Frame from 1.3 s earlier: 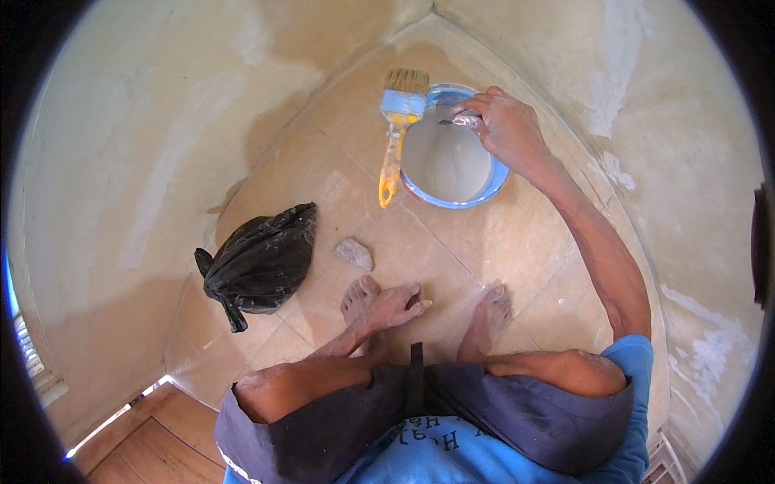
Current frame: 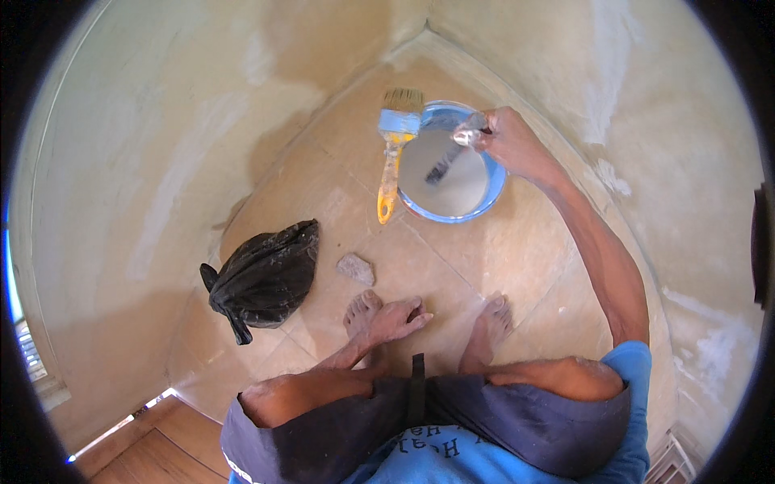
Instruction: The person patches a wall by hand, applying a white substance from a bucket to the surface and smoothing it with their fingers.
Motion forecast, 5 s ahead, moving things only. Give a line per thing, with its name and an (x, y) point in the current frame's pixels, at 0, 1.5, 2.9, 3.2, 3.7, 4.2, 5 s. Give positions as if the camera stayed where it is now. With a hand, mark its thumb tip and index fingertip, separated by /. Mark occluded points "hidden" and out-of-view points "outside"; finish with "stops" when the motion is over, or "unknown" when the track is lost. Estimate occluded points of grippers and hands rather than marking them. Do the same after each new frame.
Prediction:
flat dark stirring stick: (455, 150) (460, 165) (456, 136) (457, 166) (465, 151) (446, 128) (454, 135)
right hand: (466, 142)/(461, 137) (465, 168)/(456, 157) (464, 136)/(452, 126) (465, 161)/(466, 154) (471, 150)/(464, 145) (460, 129)/(443, 124) (467, 135)/(455, 127)

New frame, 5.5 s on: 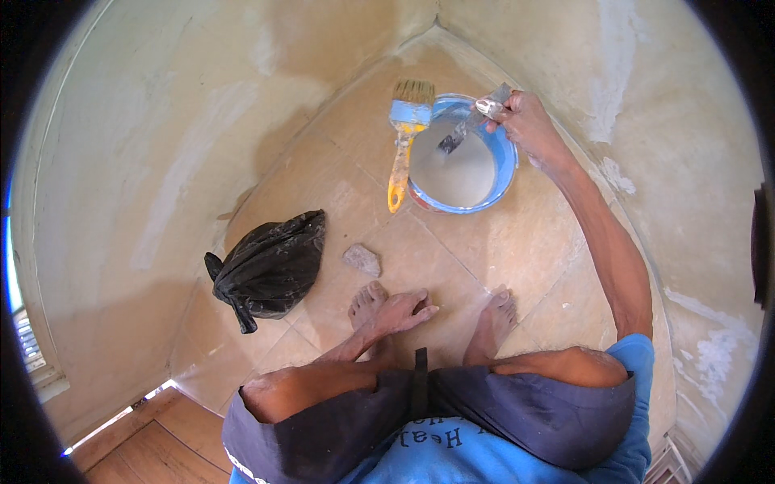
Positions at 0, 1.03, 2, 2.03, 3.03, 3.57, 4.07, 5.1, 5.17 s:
flat dark stirring stick: (473, 119) (462, 186) (462, 186) (462, 186) (462, 186) (462, 186) (465, 153) (485, 122) (489, 124)
left hand: (435, 310)/(423, 308) (435, 308)/(424, 307) (440, 312)/(435, 308) (440, 312)/(435, 308) (442, 308)/(439, 303) (437, 311)/(435, 304) (441, 302)/(438, 296) (422, 297)/(424, 289) (406, 299)/(410, 292)
right hand: (486, 112)/(484, 119) (562, 283)/(560, 270) (510, 298)/(514, 296) (510, 298)/(514, 295) (513, 309)/(523, 301) (560, 259)/(559, 212) (477, 169)/(467, 158) (508, 123)/(489, 114) (508, 130)/(491, 120)

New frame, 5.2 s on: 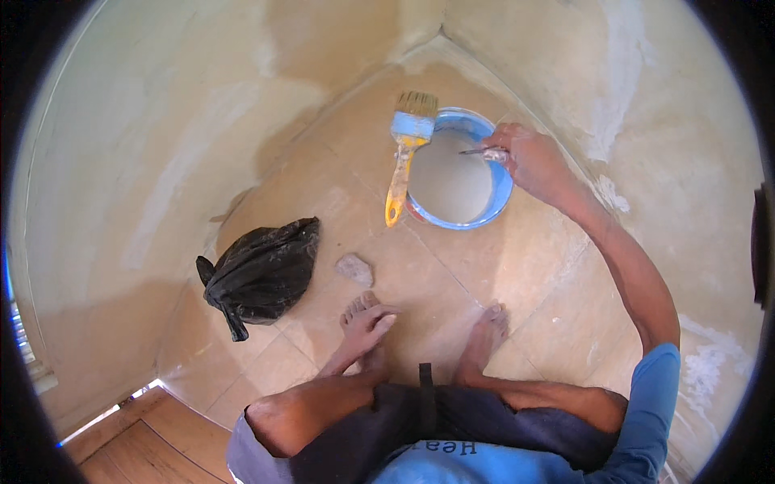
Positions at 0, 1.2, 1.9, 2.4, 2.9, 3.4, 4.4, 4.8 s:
flat dark stirring stick: (484, 151) (443, 166) (485, 166) (491, 151) (496, 144) stops
small black plastic bag with white powder packet: hidden hidden (324, 397) (324, 397) (330, 373) (433, 339) (461, 290) (460, 292)
left hand: (393, 319)/(397, 312) (271, 11)/(257, 9) (310, 99)/(303, 107) (283, 210)/(276, 175) (310, 375)/(311, 358) (391, 324)/(404, 316) (414, 271)/(422, 264) (434, 297)/(434, 262)
right hand: (504, 158)/(487, 148) (451, 154)/(445, 146) (491, 143)/(493, 148) (510, 137)/(503, 138) (541, 81)/(532, 57) (463, 346)/(449, 289) (481, 309)/(471, 297) (450, 274)/(441, 266)

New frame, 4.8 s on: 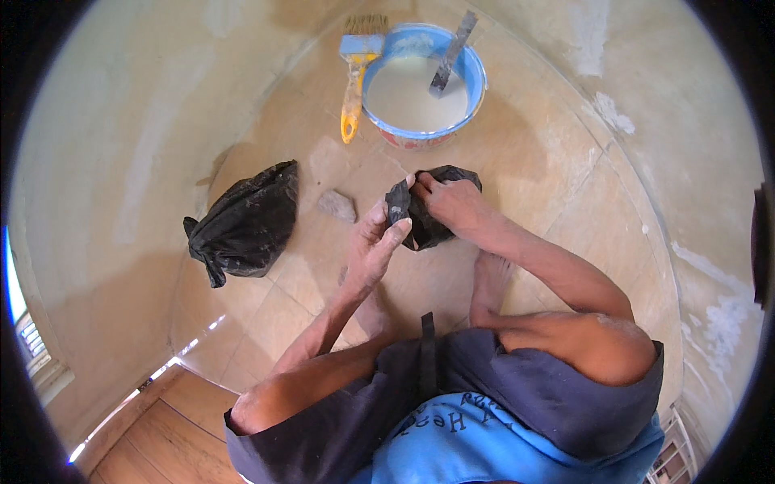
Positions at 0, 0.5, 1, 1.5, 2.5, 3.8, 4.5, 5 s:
small black plastic bag with white powder packet: (430, 209) (426, 226) (429, 247) (606, 95) (509, 96) (497, 97) (490, 93) (486, 90)
left hand: (408, 224)/(407, 187) (399, 200)/(399, 203) (353, 209)/(359, 207) (607, 155)/(569, 76) (547, 113)/(540, 97) (532, 100)/(527, 86) (526, 89)/(518, 76) (521, 81)/(522, 72)
right hand: (435, 206)/(424, 198) (464, 217)/(453, 209) (510, 213)/(503, 197) (595, 32)/(578, 5) (517, 107)/(508, 49) (497, 96)/(519, 87) (477, 92)/(491, 67) (466, 75)/(467, 61)

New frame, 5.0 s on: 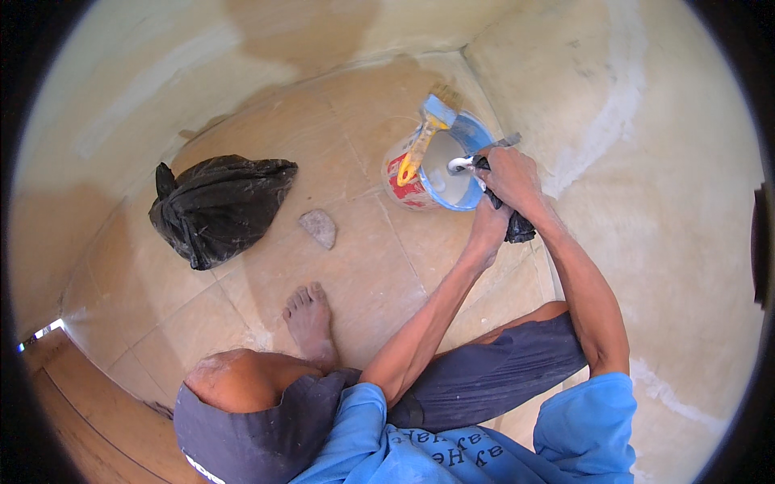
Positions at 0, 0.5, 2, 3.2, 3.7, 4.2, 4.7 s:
flat dark stirring stick: (492, 150) (492, 150) (492, 150) (492, 150) (492, 150) (480, 153) (465, 150)
small black plastic bag with white powder packet: (496, 194) (493, 190) (504, 227) (319, 273) (239, 258) (266, 278) (266, 278)
left hand: (516, 194)/(515, 186) (511, 192)/(505, 178) (514, 232)/(498, 211) (258, 315)/(239, 284) (181, 260)/(174, 254) (209, 183)/(208, 154) (407, 159)/(383, 141)
right hand: (479, 172)/(482, 161) (476, 163)/(484, 157) (560, 248)/(571, 237) (437, 268)/(429, 263) (299, 193)/(278, 188) (504, 146)/(506, 136) (476, 157)/(472, 147)

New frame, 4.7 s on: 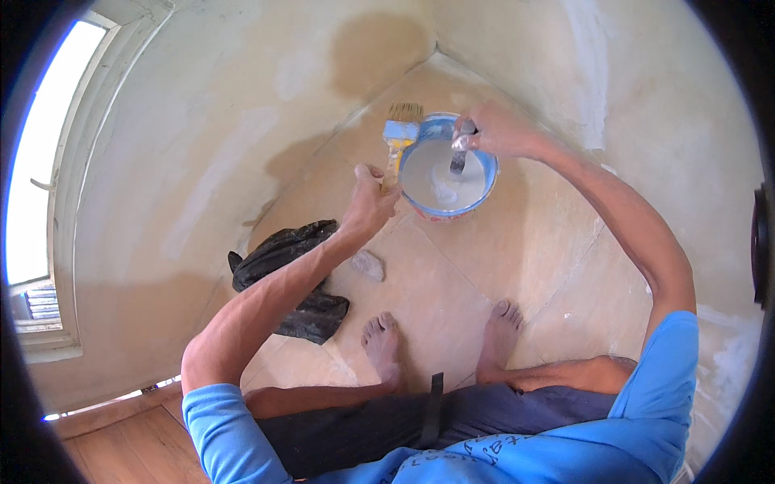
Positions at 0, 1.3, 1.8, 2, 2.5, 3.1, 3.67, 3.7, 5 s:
flat dark stirring stick: (461, 146) (467, 140) (463, 164) (462, 143) (456, 146) (463, 147) (453, 159) (451, 155) (454, 182)
yellow-handled paintbrush: (396, 150) (355, 195) (359, 205) stops
left hand: (402, 183)/(380, 177) (320, 258)/(321, 250) (327, 271)/(323, 262) (329, 273)/(324, 263) (332, 267)/(330, 257) stops
right hand: (464, 150)/(459, 142) (470, 143)/(460, 138) (466, 162)/(458, 157) (465, 147)/(457, 141) (458, 146)/(452, 138) (468, 142)/(465, 143) (462, 159)/(453, 156) (461, 154)/(452, 150) (456, 187)/(447, 184)

